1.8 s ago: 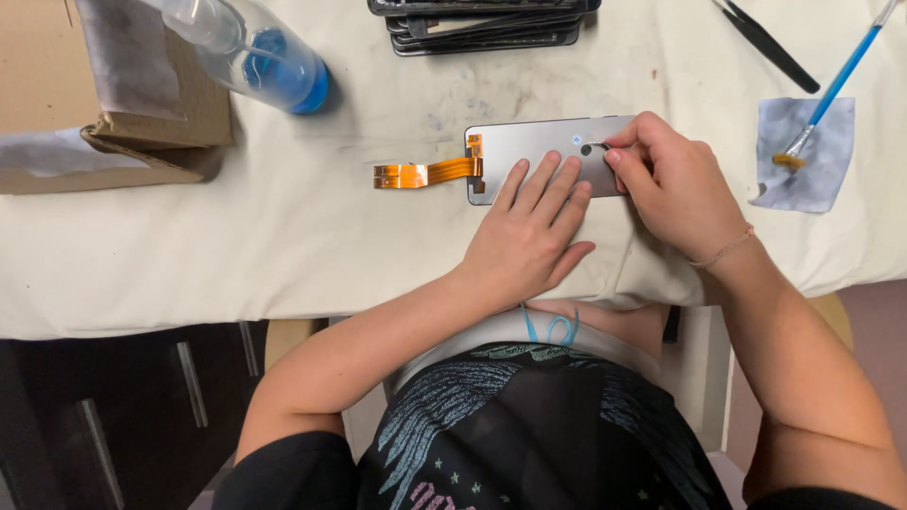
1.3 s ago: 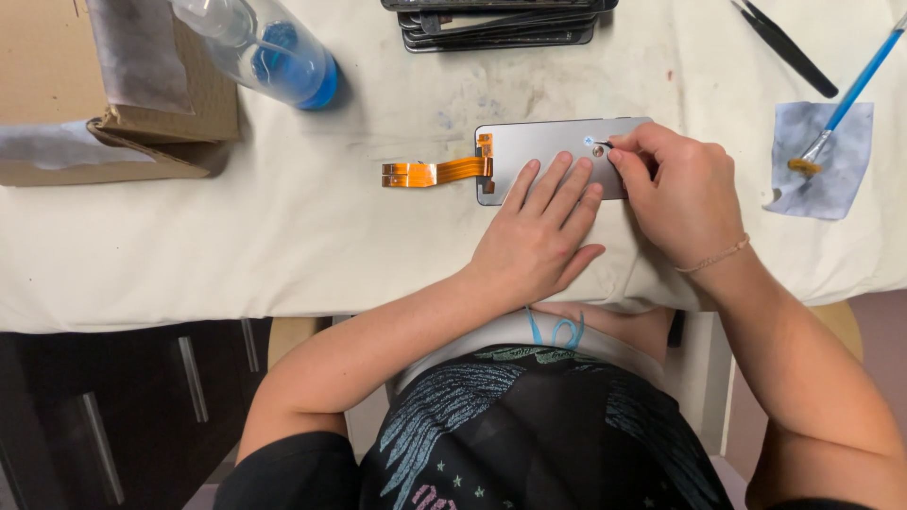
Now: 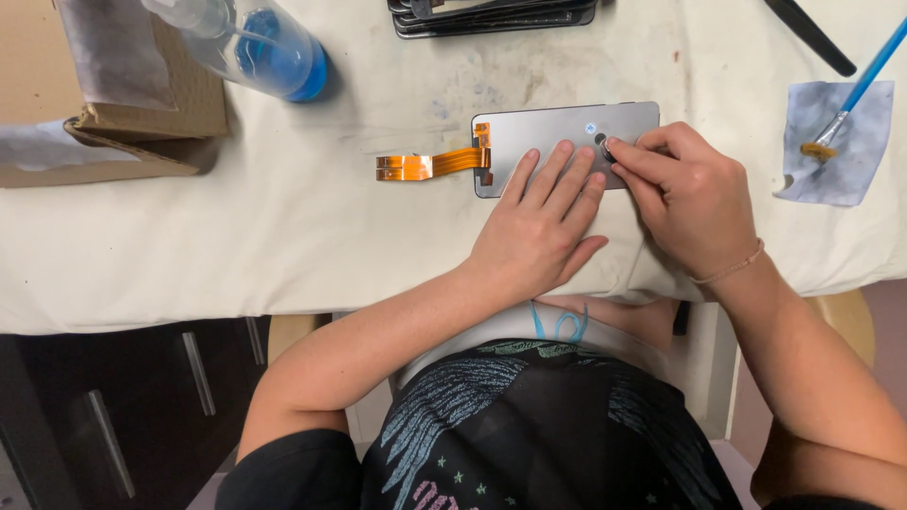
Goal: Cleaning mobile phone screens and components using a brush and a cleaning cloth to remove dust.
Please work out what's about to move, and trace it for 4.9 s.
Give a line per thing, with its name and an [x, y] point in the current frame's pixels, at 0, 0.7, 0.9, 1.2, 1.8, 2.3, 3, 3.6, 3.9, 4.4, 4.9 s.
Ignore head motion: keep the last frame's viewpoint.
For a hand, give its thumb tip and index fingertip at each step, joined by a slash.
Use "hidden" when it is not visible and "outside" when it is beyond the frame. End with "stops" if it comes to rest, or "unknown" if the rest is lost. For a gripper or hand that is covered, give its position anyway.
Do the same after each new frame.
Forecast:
black curved-tip tweezers: [608, 152] [606, 152] [607, 153] [670, 173] [668, 168] [621, 162] [673, 168] [672, 171] [666, 171] [658, 176] hidden
left hand: [606, 238]/[598, 179] [605, 239]/[600, 179] [605, 240]/[599, 180] [605, 240]/[599, 180] [607, 240]/[599, 180] [606, 239]/[599, 181] [608, 240]/[599, 181] [608, 240]/[599, 181] [608, 237]/[600, 180] [609, 237]/[600, 180] [617, 245]/[610, 140]
right hand: [622, 161]/[610, 143] [620, 160]/[608, 146] [622, 157]/[612, 138] [627, 155]/[614, 153] [642, 145]/[623, 144] [630, 151]/[618, 144] [644, 148]/[622, 146] [636, 142]/[624, 146] [630, 140]/[623, 144] [635, 140]/[628, 142] [799, 60]/[784, 59]

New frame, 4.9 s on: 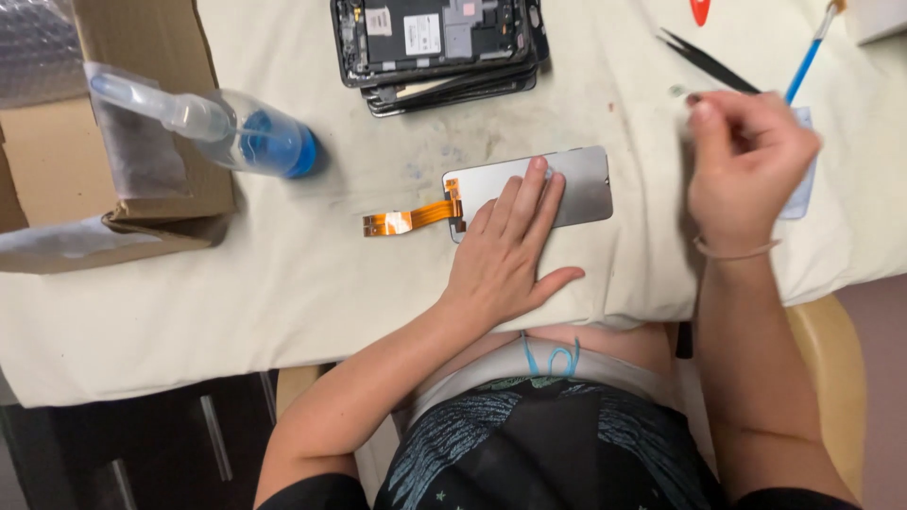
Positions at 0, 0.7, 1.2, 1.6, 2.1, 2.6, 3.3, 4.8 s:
black curved-tip tweezers: hidden hidden hidden [626, 181] [628, 177] [627, 177] [628, 180] [682, 127]
left hand: [585, 273]/[561, 181] [587, 259]/[555, 178] [569, 244]/[546, 196] [565, 246]/[545, 204] [564, 247]/[544, 204] [564, 246]/[544, 202] [564, 245]/[544, 203] [476, 245]/[429, 248]
right hand: [709, 101]/[698, 101] outside unknown

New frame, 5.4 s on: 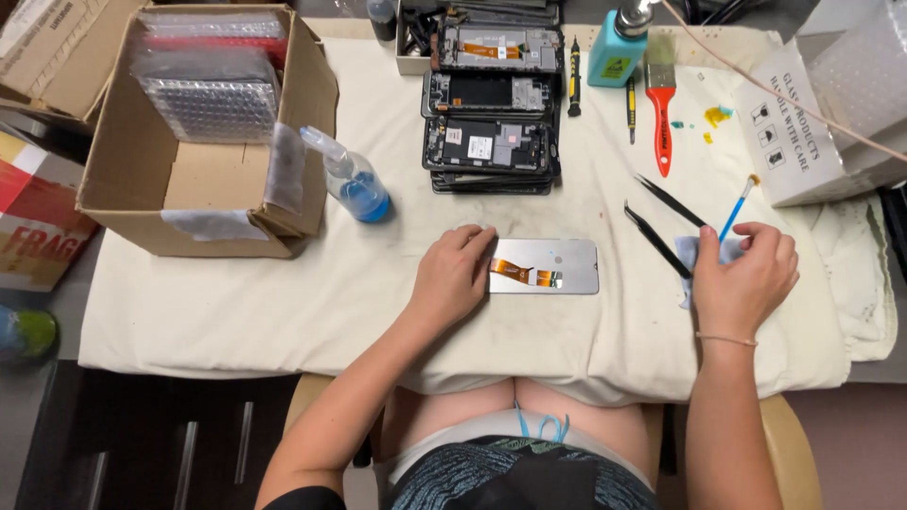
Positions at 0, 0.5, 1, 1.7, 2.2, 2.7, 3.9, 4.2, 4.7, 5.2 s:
phone screen panel with orange flex cable: [540, 266] [531, 255] [536, 262] [533, 269] [527, 267] [533, 234] [551, 203] [570, 191] stops
blue-handled brush: [734, 215] [734, 215] [733, 218] [732, 221] [734, 219] [830, 199] [750, 132] [729, 115] [716, 141] [708, 144]
left hand: [484, 258]/[491, 231] [507, 270]/[488, 228] [507, 294]/[494, 239] [499, 309]/[493, 258] [491, 284]/[488, 217] [502, 247]/[512, 229] [527, 232]/[539, 186] [540, 219]/[561, 189] stops
right hand: [709, 233]/[738, 233] [502, 1]/outside outside [716, 242]/[746, 263] [709, 228]/[749, 237] [807, 211]/[814, 215] unknown

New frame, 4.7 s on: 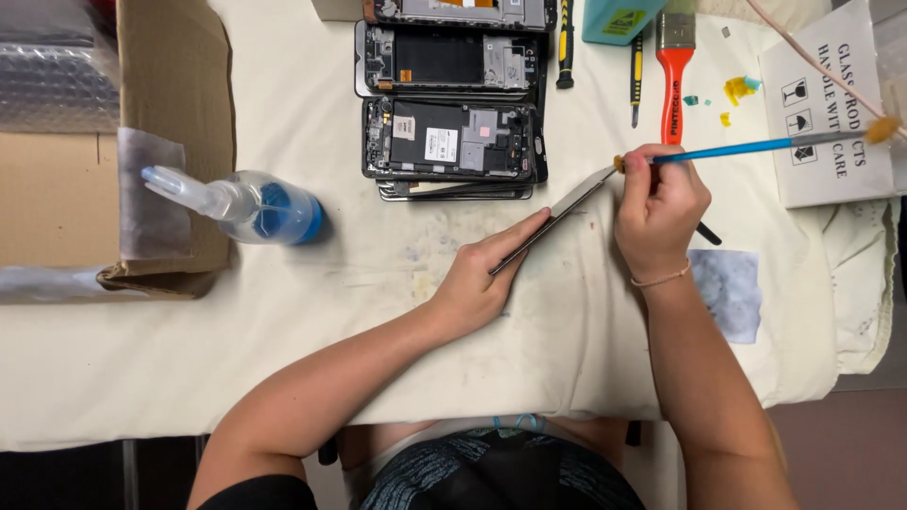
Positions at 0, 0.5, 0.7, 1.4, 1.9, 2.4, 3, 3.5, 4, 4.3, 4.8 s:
blue-handled brush: [751, 147] [741, 152] [743, 156] [680, 190] [671, 193] [660, 203] [656, 224] [600, 271] [603, 274] stops
right hand: [641, 148]/[630, 158] [636, 156]/[625, 164] [636, 160]/[626, 168] [591, 181]/[588, 191] [580, 190]/[577, 200] [568, 204]/[567, 215] [548, 226]/[545, 234] [506, 261]/[507, 261] [507, 261]/[508, 262] [511, 259]/[512, 260] [515, 254]/[516, 253]

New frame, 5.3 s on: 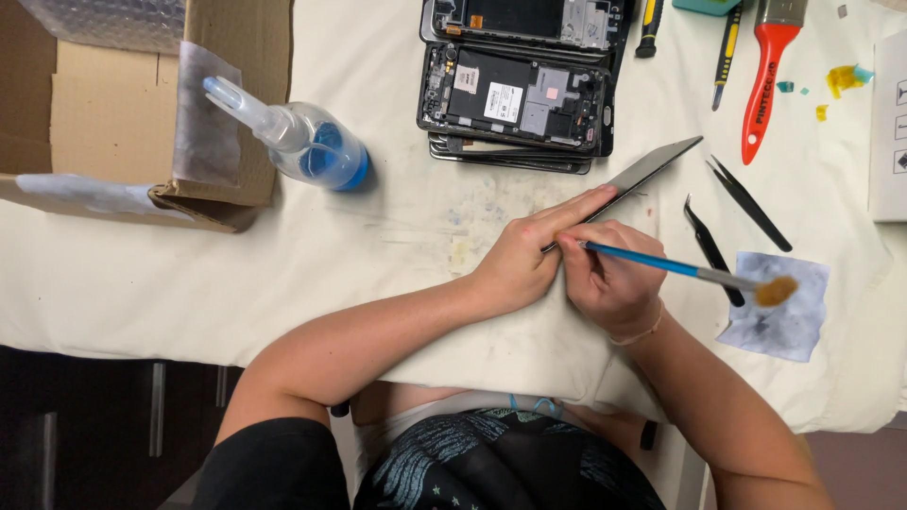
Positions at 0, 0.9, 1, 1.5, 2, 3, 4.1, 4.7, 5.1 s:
blue-handled brush: [666, 265] [675, 250] [690, 240] [708, 230] [701, 226] [725, 206] [768, 172] [798, 157] [838, 135]
right hand: [572, 227]/[570, 227] [584, 216]/[586, 217] [584, 216]/[586, 217] [602, 205]/[601, 208] [606, 198]/[611, 205] [616, 185]/[622, 192] [645, 160]/[647, 173] [669, 144]/[668, 158] [698, 130]/[687, 142]

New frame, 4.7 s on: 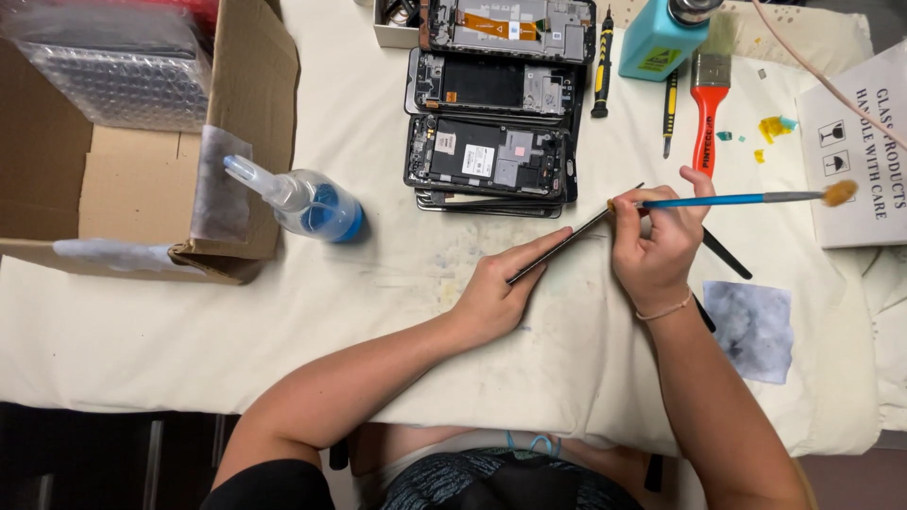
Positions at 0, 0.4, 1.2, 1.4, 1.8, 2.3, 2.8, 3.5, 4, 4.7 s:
blue-handled brush: [727, 200] [757, 181] [784, 160] [784, 156] [771, 163] [756, 185] [728, 199] [693, 218] [695, 202] [688, 210]
right hand: [620, 192]/[621, 204] [643, 180]/[636, 190] [664, 170]/[651, 178] [665, 166]/[649, 178] [660, 174]/[646, 185] [647, 183]/[636, 195] [635, 187]/[631, 203] [611, 199]/[615, 209] [599, 205]/[603, 218] [593, 209]/[598, 217]

